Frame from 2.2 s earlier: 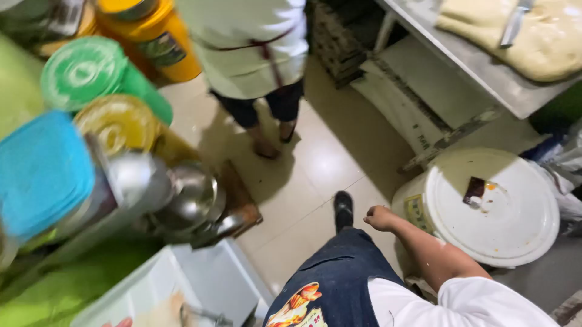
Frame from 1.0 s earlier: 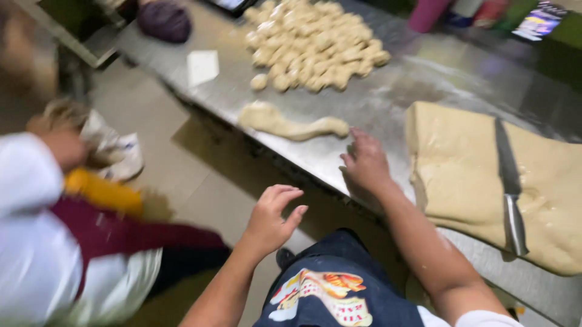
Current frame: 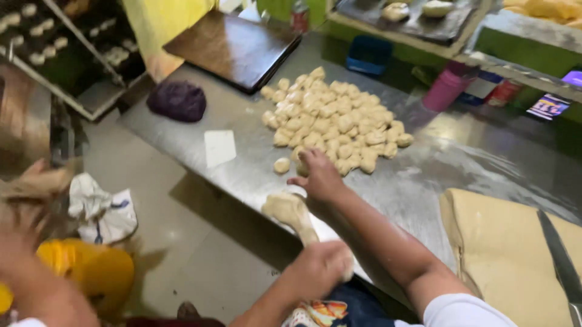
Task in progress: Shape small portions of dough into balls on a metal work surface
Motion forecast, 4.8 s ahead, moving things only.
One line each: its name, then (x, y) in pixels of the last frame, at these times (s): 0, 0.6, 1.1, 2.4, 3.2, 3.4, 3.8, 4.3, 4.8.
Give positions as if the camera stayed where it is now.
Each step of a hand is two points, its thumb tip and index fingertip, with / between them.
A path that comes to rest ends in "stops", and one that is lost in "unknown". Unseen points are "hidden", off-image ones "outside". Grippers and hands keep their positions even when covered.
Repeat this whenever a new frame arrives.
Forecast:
strip of dough: (302, 223) (300, 209) (284, 219) (299, 228) (288, 255) (293, 230) (292, 232) (265, 261) (310, 236)
left hand: (334, 251)/(330, 259) (338, 235)/(333, 242) (305, 231)/(307, 227) (290, 196)/(304, 194) (285, 216)/(294, 219) (326, 223)/(323, 218) (269, 201)/(282, 200) (241, 219)/(256, 205) (304, 227)/(305, 231)
right hand: (289, 182)/(299, 159) (287, 170)/(297, 153) (285, 173)/(299, 165) (291, 198)/(288, 185) (269, 199)/(282, 195) (272, 174)/(278, 152) (265, 199)/(266, 186) (255, 218)/(251, 212) (271, 185)/(276, 174)

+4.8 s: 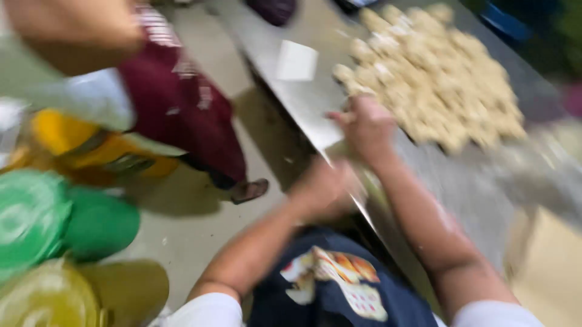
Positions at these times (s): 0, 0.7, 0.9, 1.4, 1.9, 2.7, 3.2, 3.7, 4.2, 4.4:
strip of dough: (350, 186) (321, 201) (312, 206) (348, 229) (378, 211) (336, 213) (383, 240) (347, 191) (351, 216) hidden
left hand: (349, 174)/(348, 178) (385, 205)/(384, 211) (326, 157)/(333, 153) (357, 204)/(349, 215) (365, 179)/(366, 175) (334, 175)/(349, 176) (380, 206)/(378, 218) (349, 163)/(358, 171) (361, 213)/(369, 210) (358, 203)/(369, 201)
right hand: (337, 117)/(347, 107) (353, 128)/(374, 105) (317, 177)/(330, 168) (350, 150)/(365, 147) (362, 170)/(374, 174) (329, 192)/(344, 194) (351, 142)/(372, 134) (351, 164)/(352, 152) (367, 182)/(373, 176) (360, 190)/(369, 191)

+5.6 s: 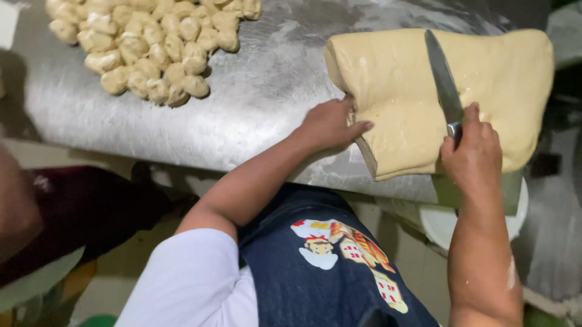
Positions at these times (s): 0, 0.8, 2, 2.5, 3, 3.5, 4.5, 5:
steel kitchen knife: (449, 102) (350, 46) (446, 109) stops
strip of dough: hidden (358, 129) (280, 147) (285, 113) (281, 147) (231, 133) (219, 162) (217, 137)
left hand: (371, 121)/(348, 114) (354, 110)/(348, 78) (273, 149)/(260, 125) (268, 104)/(263, 74) (289, 105)/(297, 100) (248, 103)/(261, 109) (173, 110)/(208, 93) (246, 120)/(252, 104)
right hand: (451, 142)/(476, 104) (357, 77)/(353, 35) (306, 159)/(309, 130) (307, 71)/(317, 47) (332, 151)/(329, 135) (246, 110)/(256, 113) (209, 167)/(197, 128) (245, 89)/(235, 56)

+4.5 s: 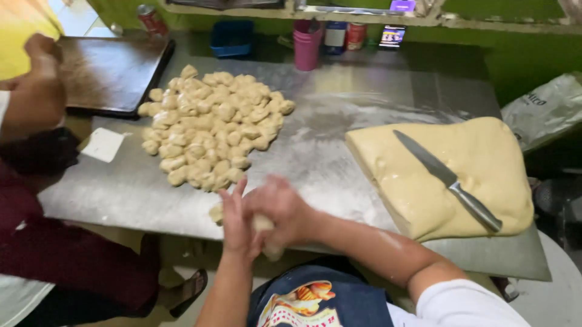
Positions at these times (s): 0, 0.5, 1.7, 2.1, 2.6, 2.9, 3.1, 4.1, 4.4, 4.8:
strip of dough: (259, 227) (257, 210) (242, 210) (245, 215) (231, 222) (240, 219) (237, 212) (250, 232) (238, 224) (277, 212)
left hand: (227, 189)/(251, 178) (280, 195)/(284, 185) (253, 181)/(261, 169) (284, 189)/(288, 178) (268, 228)/(276, 226) (252, 191)/(264, 192) (266, 194)/(272, 189) (309, 263)/(312, 258) (234, 206)/(254, 197) (275, 209)/(282, 210)
right hand: (256, 223)/(246, 197) (281, 170)/(273, 150) (265, 214)/(262, 194) (258, 154)/(259, 129) (250, 185)/(256, 165) (247, 181)/(254, 182) (251, 186)/(256, 182) (260, 174)/(275, 154) (234, 197)/(248, 199) (260, 166)/(269, 162)

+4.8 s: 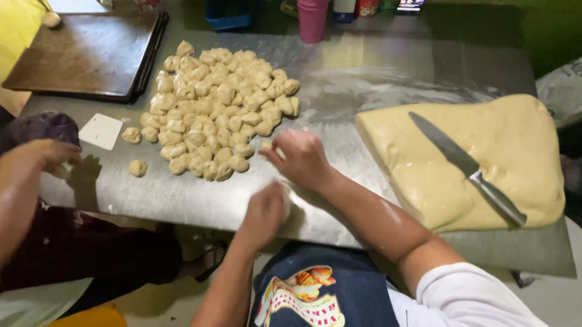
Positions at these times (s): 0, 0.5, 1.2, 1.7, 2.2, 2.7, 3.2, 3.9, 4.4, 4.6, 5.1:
strip of dough: (284, 202) (276, 224) (248, 236) (267, 247) (275, 247) (259, 290) (274, 267) (280, 277) (310, 303) (272, 264) (267, 259)
left hand: (282, 198)/(290, 199) (253, 203)/(264, 203) (238, 218)/(256, 224) (253, 219)/(250, 198) (281, 231)/(288, 221) (253, 237)/(265, 229) (229, 223)/(250, 202) (282, 256)/(286, 245) (303, 285)/(301, 284) (256, 238)/(266, 221) (250, 233)/(253, 227)
right hand: (265, 153)/(275, 149) (233, 196)/(250, 189) (223, 196)/(240, 195) (258, 204)/(254, 195) (248, 205)/(257, 199) (226, 256)/(241, 246) (251, 253)/(253, 243) (244, 216)/(254, 181) (237, 205)/(257, 187) (246, 230)/(249, 226) (240, 249)/(245, 237)

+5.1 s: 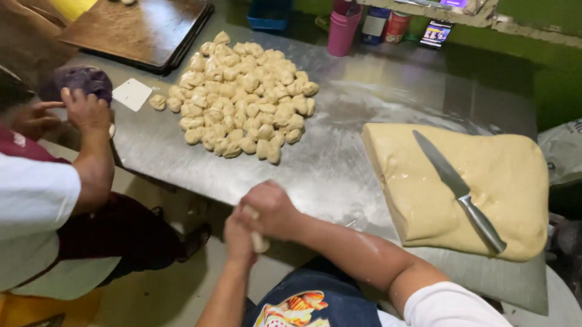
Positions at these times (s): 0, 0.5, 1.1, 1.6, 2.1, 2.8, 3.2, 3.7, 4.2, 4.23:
steel kitchen knife: (459, 191) (459, 191) (459, 191) (452, 180) (467, 192) (396, 154) outside (482, 199) stops
strip of dough: (257, 234) (228, 248) (328, 268) hidden hidden hidden hidden hidden hidden hidden
strip of dough: hidden hidden hidden hidden hidden (395, 195) (360, 196) (312, 214) (318, 187) (319, 183)
left hand: (246, 211)/(250, 206) (219, 212)/(238, 197) (340, 274)/(333, 262) (256, 140)/(244, 130) (399, 185)/(394, 155) (383, 170)/(379, 155) (343, 182)/(322, 173) (301, 222)/(284, 203) (308, 186)/(300, 188) (308, 185)/(299, 187)
right hand: (236, 212)/(242, 204) (207, 231)/(225, 226) (272, 194)/(286, 160) (447, 209)/(456, 191) (468, 220)/(475, 208) (397, 175)/(392, 131) outside/(464, 316) (425, 228)/(424, 203) (331, 109)/(354, 90) (335, 100)/(359, 83)

